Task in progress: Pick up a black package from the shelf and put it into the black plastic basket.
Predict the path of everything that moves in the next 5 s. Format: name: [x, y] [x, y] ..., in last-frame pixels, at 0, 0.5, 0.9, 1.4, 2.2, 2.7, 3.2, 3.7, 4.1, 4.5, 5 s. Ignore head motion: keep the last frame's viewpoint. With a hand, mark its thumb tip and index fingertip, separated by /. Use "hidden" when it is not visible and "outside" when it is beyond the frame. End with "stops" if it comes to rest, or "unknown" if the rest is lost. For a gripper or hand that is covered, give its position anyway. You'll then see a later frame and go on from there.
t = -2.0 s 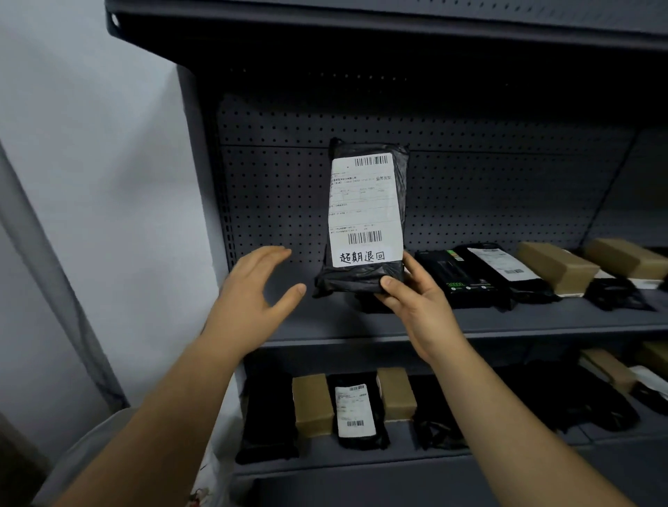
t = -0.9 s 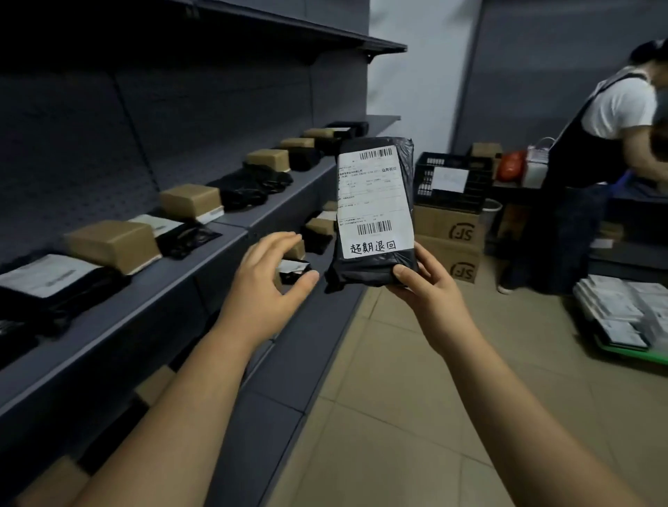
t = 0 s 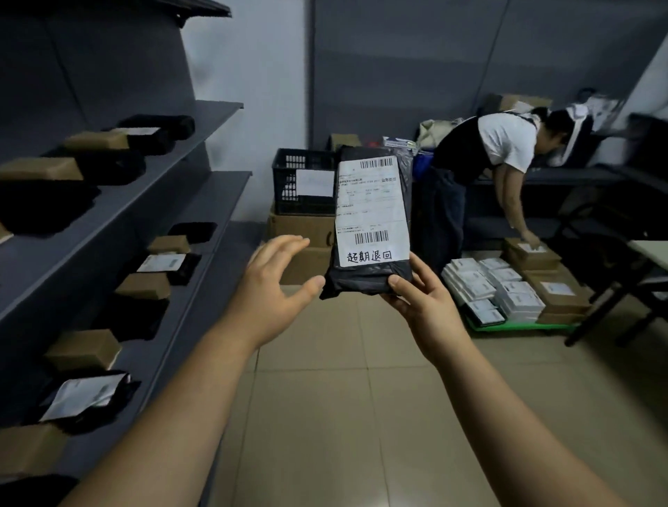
black package with handwritten label: [372, 221] [382, 165] [357, 139] [353, 124] [326, 125] [322, 147] [314, 174] [310, 190] stops
left hand: [320, 277]/[310, 241] [356, 191]/[346, 175] [331, 157]/[323, 148] [331, 137]/[326, 127] [311, 129]/[306, 125] [309, 144]/[306, 139] [305, 157]/[301, 156] [300, 160]/[296, 160] stops
right hand: [390, 280]/[398, 250] [395, 198]/[401, 184] [366, 162]/[370, 151] [357, 140]/[363, 135] [330, 134]/[335, 131] [327, 152]/[330, 150] [320, 178]/[322, 179] [315, 192]/[317, 196] stops

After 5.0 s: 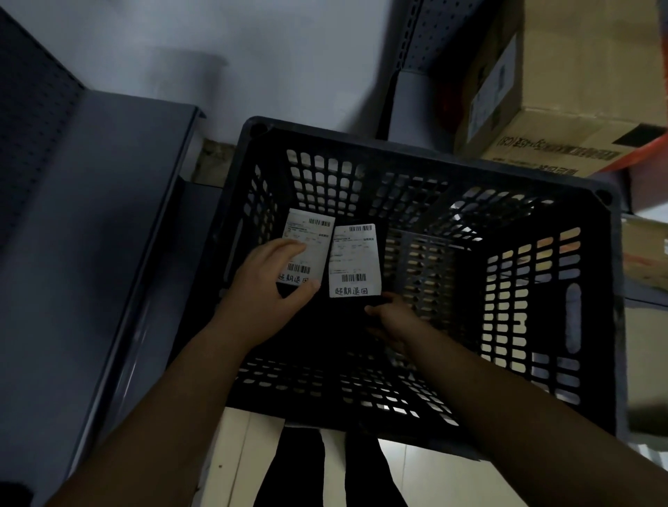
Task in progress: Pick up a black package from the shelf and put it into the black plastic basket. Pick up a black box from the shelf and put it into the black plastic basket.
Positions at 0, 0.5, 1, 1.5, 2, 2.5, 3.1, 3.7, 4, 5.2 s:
left hand: [315, 282]/[306, 246] [314, 282]/[303, 248] [313, 278]/[303, 243] [310, 287]/[302, 247] [349, 320]/[346, 238] unknown
right hand: [367, 312]/[372, 298] [365, 306]/[371, 298] [351, 302]/[373, 283] [356, 300]/[377, 271] [436, 341]/[458, 236] unknown

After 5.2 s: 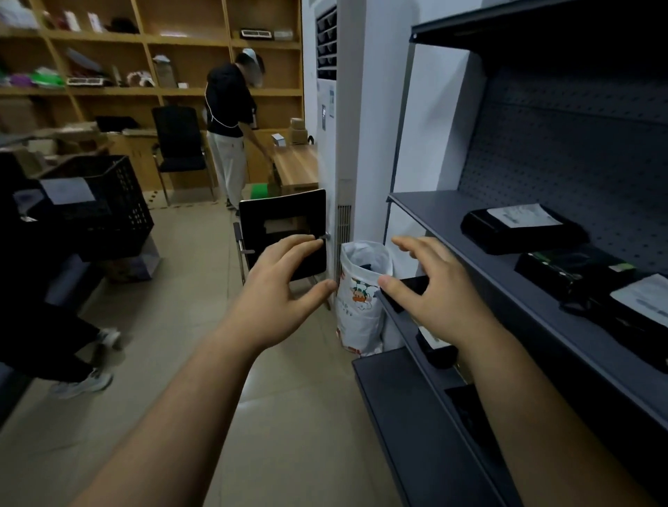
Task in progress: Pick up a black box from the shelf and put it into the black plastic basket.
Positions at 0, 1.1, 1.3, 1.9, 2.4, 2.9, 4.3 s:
black package with printed label: [522, 228] [522, 228] [522, 228] [517, 233] [519, 217] [514, 201] [491, 221]
left hand: [335, 281]/[324, 240] [444, 206]/[457, 191] [463, 208]/[475, 196] [477, 216]/[492, 210] [466, 221]/[478, 207] [454, 213]/[467, 197] [488, 213]/[505, 203]
right hand: [381, 276]/[388, 238] [468, 219]/[498, 212] [477, 219]/[506, 214] [489, 222]/[518, 225] [479, 225]/[511, 219] [467, 219]/[497, 208] [513, 233]/[539, 229]

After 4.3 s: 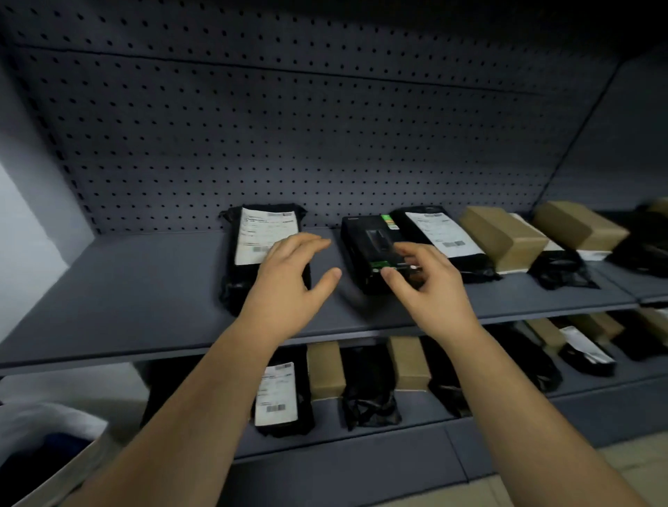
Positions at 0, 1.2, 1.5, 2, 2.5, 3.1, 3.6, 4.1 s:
black box with green print: [376, 249] [376, 247] [376, 243] [388, 239] [376, 251] [374, 252] [372, 248] [380, 213]
left hand: [336, 268]/[330, 237] [372, 271]/[362, 250] [392, 255]/[396, 239] [390, 263]/[391, 243] [384, 274]/[371, 262] [375, 280]/[366, 263] [376, 273]/[373, 265] [391, 263]/[376, 243]
right hand: [385, 270]/[392, 245] [405, 278]/[401, 264] [407, 279]/[399, 271] [415, 249]/[415, 235] [413, 268]/[409, 255] [400, 282]/[402, 266] [400, 268]/[400, 261] [415, 254]/[419, 232]

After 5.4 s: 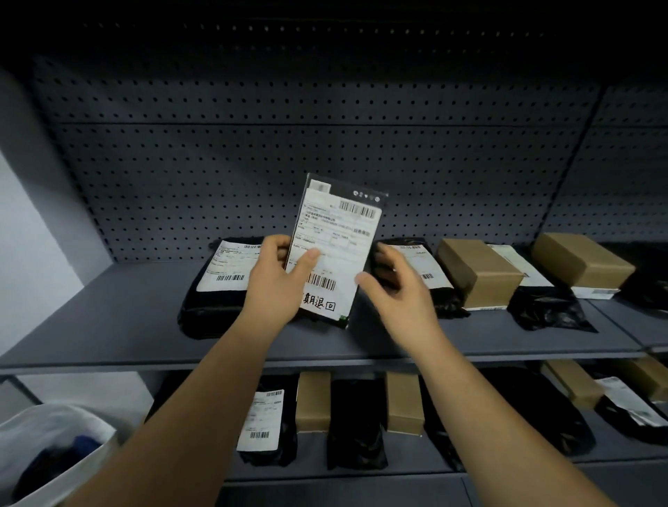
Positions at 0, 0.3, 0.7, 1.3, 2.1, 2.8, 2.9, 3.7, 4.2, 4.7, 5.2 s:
black box with green print: [335, 251] [340, 241] [340, 238] [319, 258] outside outside outside hidden hidden hidden outside
left hand: [314, 246]/[298, 239] [332, 281]/[309, 247] [330, 321]/[309, 238] [302, 337]/[285, 253] [609, 422]/[620, 317] outside outside outside outside outside outside
right hand: [357, 277]/[372, 244] [371, 265]/[374, 239] [358, 307]/[376, 248] [326, 339]/[361, 264] outside outside outside unknown

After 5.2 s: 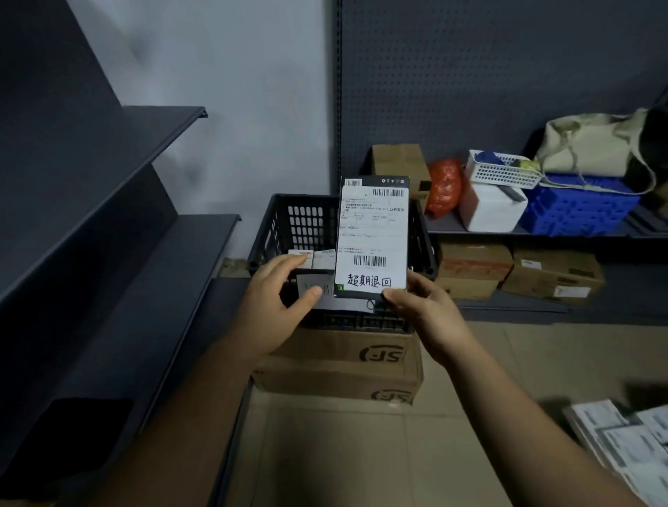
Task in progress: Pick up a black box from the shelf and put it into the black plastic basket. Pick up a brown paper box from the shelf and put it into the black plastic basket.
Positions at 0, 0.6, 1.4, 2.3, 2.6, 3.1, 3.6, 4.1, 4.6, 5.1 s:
black box with green print: [373, 237] [354, 200] [350, 223] [303, 250] [298, 258] stops
left hand: [316, 287]/[307, 255] [313, 213]/[308, 196] [329, 224]/[322, 217] [275, 222]/[269, 216] [276, 221]/[270, 214] [272, 220]/[267, 214] [268, 220]/[264, 214] [270, 223]/[266, 216] [279, 207]/[275, 198] [263, 181]/[245, 168]
right hand: [383, 294]/[387, 272] [358, 227]/[366, 221] [361, 243]/[361, 240] [311, 266]/[313, 265] [304, 271]/[308, 276] [294, 274]/[306, 274] [296, 277]/[308, 259] [297, 280]/[305, 258] [306, 222]/[312, 213] [291, 169]/[283, 153]

